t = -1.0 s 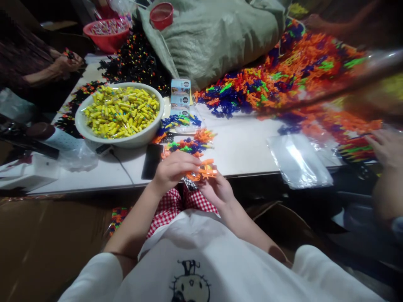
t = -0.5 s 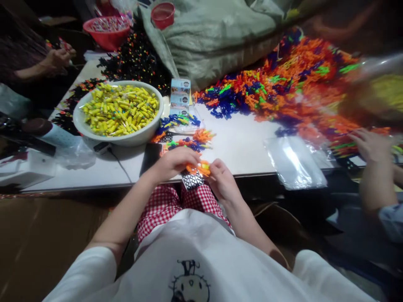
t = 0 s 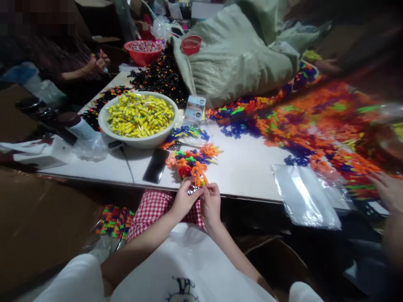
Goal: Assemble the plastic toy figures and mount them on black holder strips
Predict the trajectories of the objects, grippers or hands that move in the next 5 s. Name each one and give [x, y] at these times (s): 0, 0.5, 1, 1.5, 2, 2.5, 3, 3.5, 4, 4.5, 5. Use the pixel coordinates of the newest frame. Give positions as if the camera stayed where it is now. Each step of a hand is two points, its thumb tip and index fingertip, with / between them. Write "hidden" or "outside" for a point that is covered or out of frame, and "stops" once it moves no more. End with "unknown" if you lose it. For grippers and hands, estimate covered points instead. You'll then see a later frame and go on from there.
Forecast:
orange plastic toy figure: [198, 176] [196, 181] [192, 193] [179, 179] [172, 181] [175, 177] [178, 176] [179, 174] stops
blue toy figure with yellow stem: hidden [206, 161] [206, 161] [206, 161] [206, 161] [206, 161] [206, 161] [208, 161] [214, 165] [211, 174] [213, 173]
left hand: [202, 188]/[199, 181] [192, 190]/[194, 186] [188, 199]/[189, 194] [182, 183]/[177, 179] [177, 182]/[171, 178] [177, 181]/[174, 175] [179, 181]/[177, 181] [178, 182]/[177, 182] [175, 163]/[182, 161] [189, 151]/[194, 150] [190, 153]/[191, 153]
right hand: [204, 186]/[207, 188] [207, 186]/[203, 182] [189, 193]/[189, 190] [202, 194]/[199, 189] [191, 203]/[189, 198] [191, 202]/[188, 198] [191, 203]/[188, 198] [213, 168]/[210, 165] [221, 171]/[220, 169] [218, 183]/[216, 180] [217, 183]/[217, 180]

